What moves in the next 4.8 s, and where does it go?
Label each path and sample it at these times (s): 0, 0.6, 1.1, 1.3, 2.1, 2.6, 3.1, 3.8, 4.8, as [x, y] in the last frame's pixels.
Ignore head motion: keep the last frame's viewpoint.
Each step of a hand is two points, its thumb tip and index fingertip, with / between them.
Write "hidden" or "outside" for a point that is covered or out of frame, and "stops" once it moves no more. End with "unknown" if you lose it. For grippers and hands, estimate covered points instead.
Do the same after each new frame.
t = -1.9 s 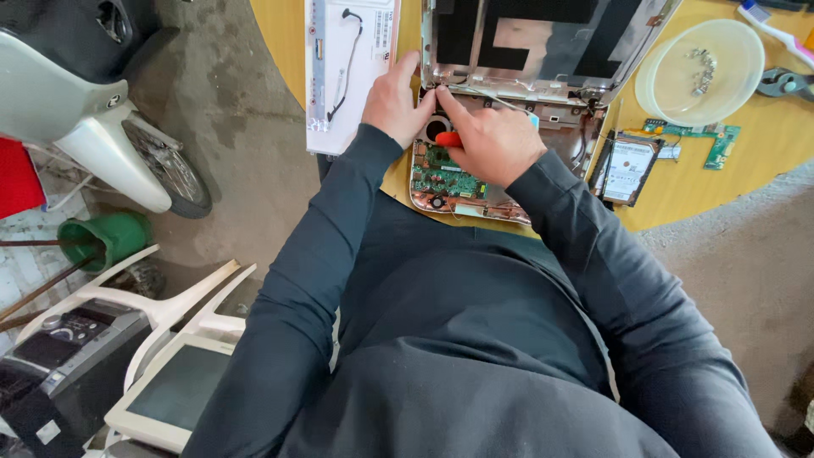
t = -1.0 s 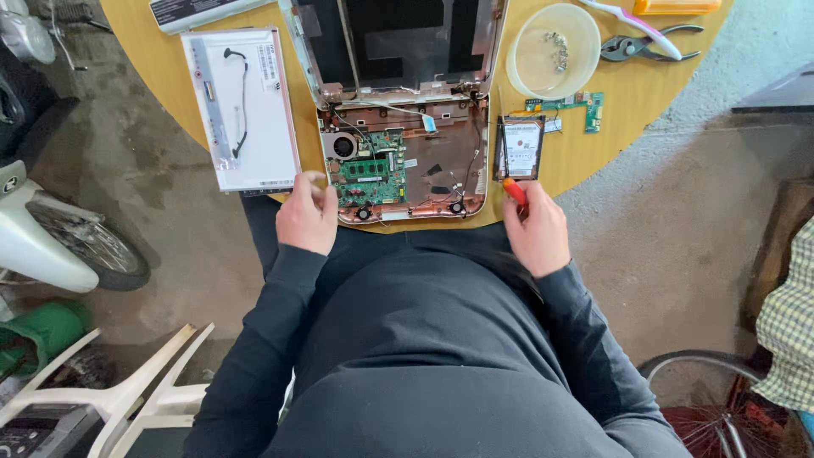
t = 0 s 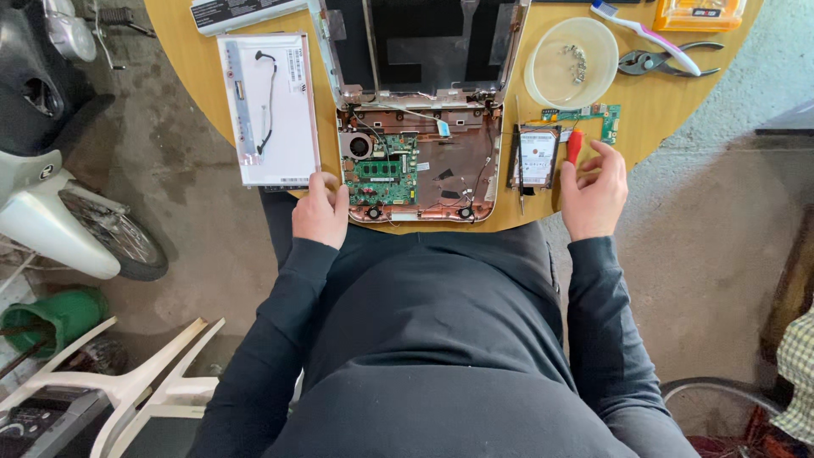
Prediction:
green L-shaped circuit board: [591, 114] [591, 114] [591, 114] [591, 114] [591, 114] [582, 113] [642, 138] [501, 193] [499, 175]
left hand: [346, 189]/[335, 182] [391, 204]/[386, 203] [341, 206]/[335, 207] [325, 207]/[319, 194] [470, 206]/[471, 189] [461, 194]/[464, 184] [479, 186]/[478, 159] [456, 169]/[463, 168] [466, 201]/[472, 179]
right hand: [570, 164]/[593, 142] [488, 208]/[487, 202] [481, 211]/[481, 207] [483, 212]/[482, 210] [607, 140]/[609, 127] [599, 120]/[611, 109] [648, 153]/[664, 143] [509, 207]/[515, 193] [511, 195]/[514, 177]

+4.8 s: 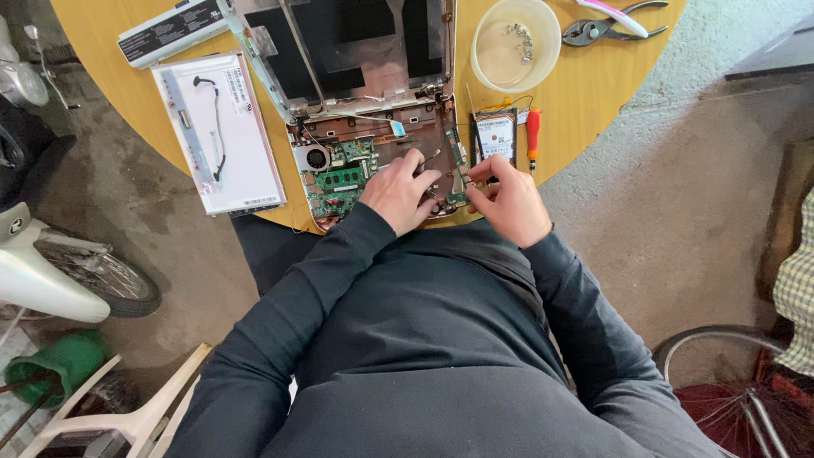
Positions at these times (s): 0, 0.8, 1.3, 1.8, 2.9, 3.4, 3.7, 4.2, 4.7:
left hand: [431, 201]/[433, 179] [425, 189]/[422, 186] [432, 186]/[437, 185] [430, 174]/[437, 176] [422, 169]/[431, 170] [417, 199]/[427, 175] [422, 203]/[429, 174] [434, 198]/[427, 173] [429, 206]/[432, 175]
right hand: [471, 190]/[472, 172] [467, 185]/[467, 166] [464, 189]/[466, 167] [466, 184]/[467, 165] [459, 189]/[462, 160] [462, 180]/[466, 152] [464, 181]/[467, 151] [462, 183]/[465, 156] [462, 190]/[467, 160]

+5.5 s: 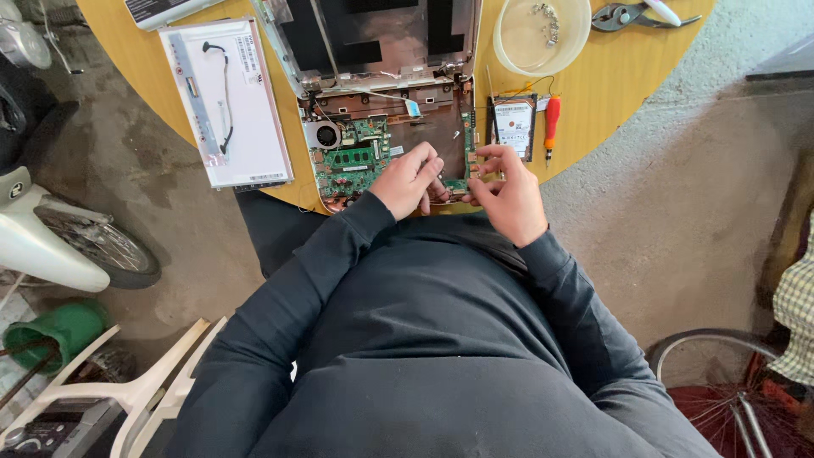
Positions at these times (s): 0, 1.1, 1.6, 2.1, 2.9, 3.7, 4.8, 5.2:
green L-shaped circuit board: [471, 159] [467, 149] [465, 148] [464, 149] [468, 157] [464, 145] stops
left hand: [439, 165]/[437, 174] [438, 169]/[435, 179] [442, 171]/[440, 181] [444, 169]/[438, 180] [422, 168]/[424, 184] [426, 174]/[432, 191] [425, 171]/[424, 152] [431, 164]/[446, 143]
right hand: [475, 181]/[480, 151] [472, 170]/[475, 139] [467, 169]/[473, 137] [467, 169]/[471, 140] [475, 178]/[476, 149] [468, 165]/[463, 138] [471, 158]/[467, 135] [468, 156]/[463, 132]

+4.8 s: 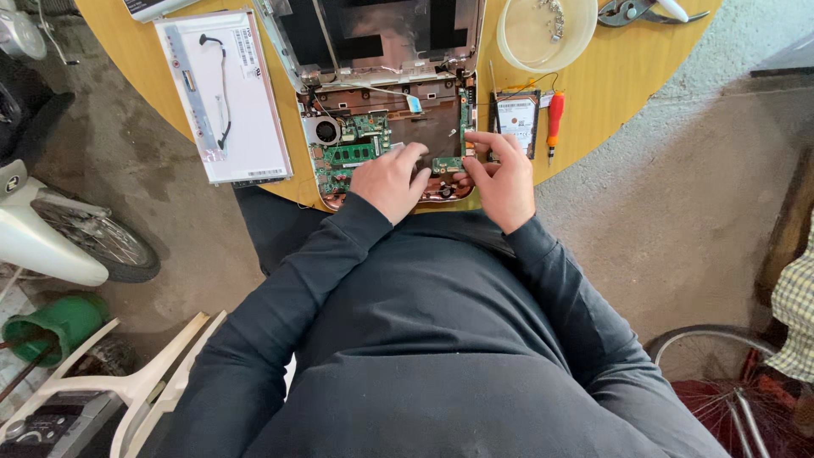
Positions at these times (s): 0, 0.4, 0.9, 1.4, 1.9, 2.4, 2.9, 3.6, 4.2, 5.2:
left hand: [426, 171]/[426, 150] [433, 163]/[447, 142] [441, 171]/[433, 156] [439, 172]/[436, 154] [437, 170]/[435, 155] [439, 168]/[437, 155] [445, 169]/[444, 148] [453, 171]/[457, 146] [454, 168]/[459, 141] [445, 175]/[451, 147]
right hand: [473, 157]/[470, 134] [470, 156]/[465, 131] [472, 160]/[471, 135] [459, 191]/[456, 179] [451, 198]/[449, 181] [456, 214]/[455, 185] [457, 206]/[457, 181] [474, 183]/[480, 146] stops

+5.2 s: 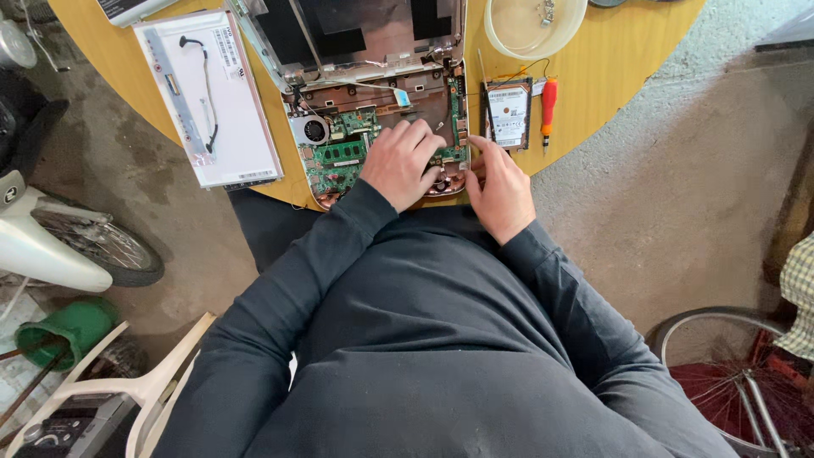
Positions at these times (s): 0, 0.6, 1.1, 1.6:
left hand: [436, 171]/[441, 143] [426, 167]/[425, 157] stops
right hand: [467, 175]/[468, 137] [461, 181]/[459, 145] [455, 185]/[446, 166] [456, 184]/[447, 164]

